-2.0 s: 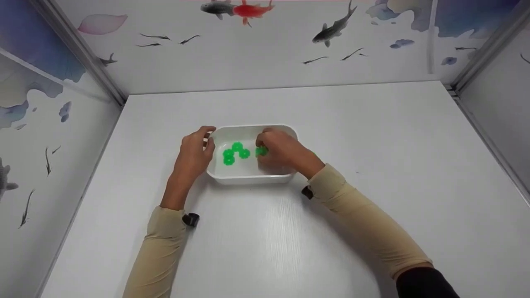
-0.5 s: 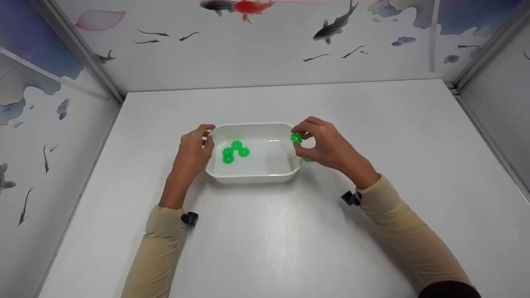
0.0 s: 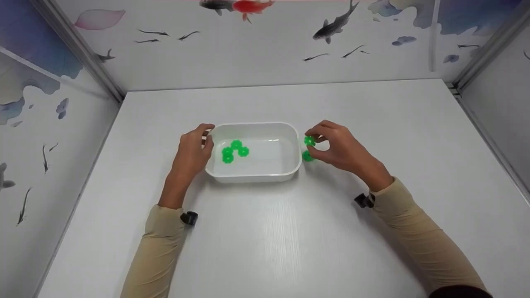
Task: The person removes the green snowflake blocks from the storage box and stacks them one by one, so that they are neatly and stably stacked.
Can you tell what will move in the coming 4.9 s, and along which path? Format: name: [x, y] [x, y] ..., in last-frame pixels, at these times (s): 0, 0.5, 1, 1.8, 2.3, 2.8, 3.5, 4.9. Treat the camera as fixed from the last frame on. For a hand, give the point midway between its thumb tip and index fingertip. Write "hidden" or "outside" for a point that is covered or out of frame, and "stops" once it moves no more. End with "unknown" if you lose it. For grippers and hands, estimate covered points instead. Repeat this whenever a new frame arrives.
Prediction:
green snowflake block: [309, 141] [310, 150] [310, 153] stops
right hand: [311, 145] [311, 154] [310, 157] [311, 158] [311, 158] [311, 158] [308, 141] [258, 147]

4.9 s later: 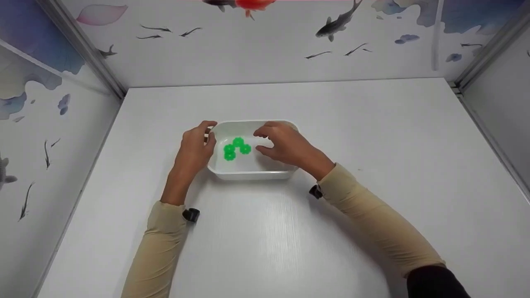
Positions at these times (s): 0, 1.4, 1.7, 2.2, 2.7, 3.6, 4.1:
green snowflake block: [245, 149] [246, 149] [246, 151] [248, 151] [253, 146] [280, 147] [299, 143]
right hand: [260, 145] [249, 152] [252, 155] [253, 155] [257, 148] [283, 151] [301, 148]

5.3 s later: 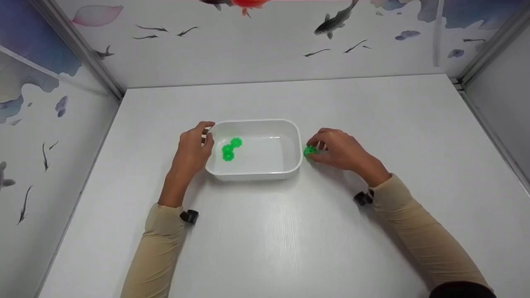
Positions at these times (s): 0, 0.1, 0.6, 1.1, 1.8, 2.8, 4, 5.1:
right hand: [312, 154] [312, 154] [313, 156] [313, 156] [310, 148] [263, 137] [239, 148] [244, 151]

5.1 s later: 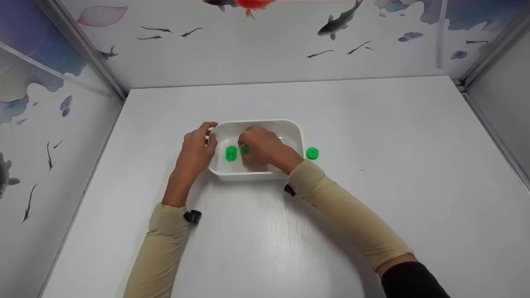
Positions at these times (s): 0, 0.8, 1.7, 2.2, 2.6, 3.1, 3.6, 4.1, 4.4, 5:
green snowflake block: [245, 149] [256, 142] [299, 140] [315, 144] [314, 149] [313, 151] stops
right hand: [247, 152] [258, 147] [301, 145] [314, 149] [315, 154] [313, 156] [314, 155] [314, 155] [314, 155] [313, 142]

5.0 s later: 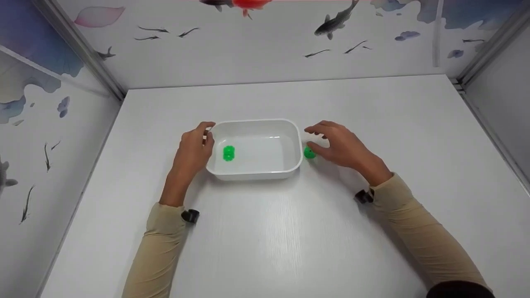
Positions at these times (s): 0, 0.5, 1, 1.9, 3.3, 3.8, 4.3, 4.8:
green snowflake block: [229, 150] [229, 150] [229, 150] [229, 150] [230, 154] [232, 154] [233, 152] [245, 142]
right hand: [310, 141] [303, 131] [280, 133] [240, 148] [235, 157] [235, 157] [236, 156] [249, 147]

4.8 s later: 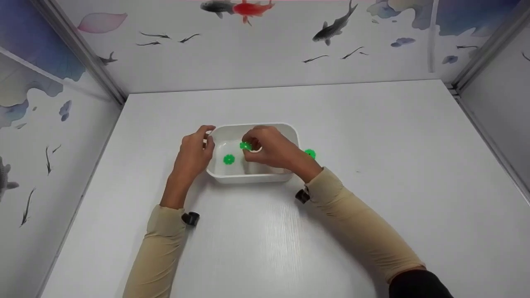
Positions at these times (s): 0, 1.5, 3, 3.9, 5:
green snowflake block: [245, 146] [298, 146] [310, 153] [309, 155] hidden
right hand: [248, 150] [300, 151] [312, 157] [313, 147] [261, 147]

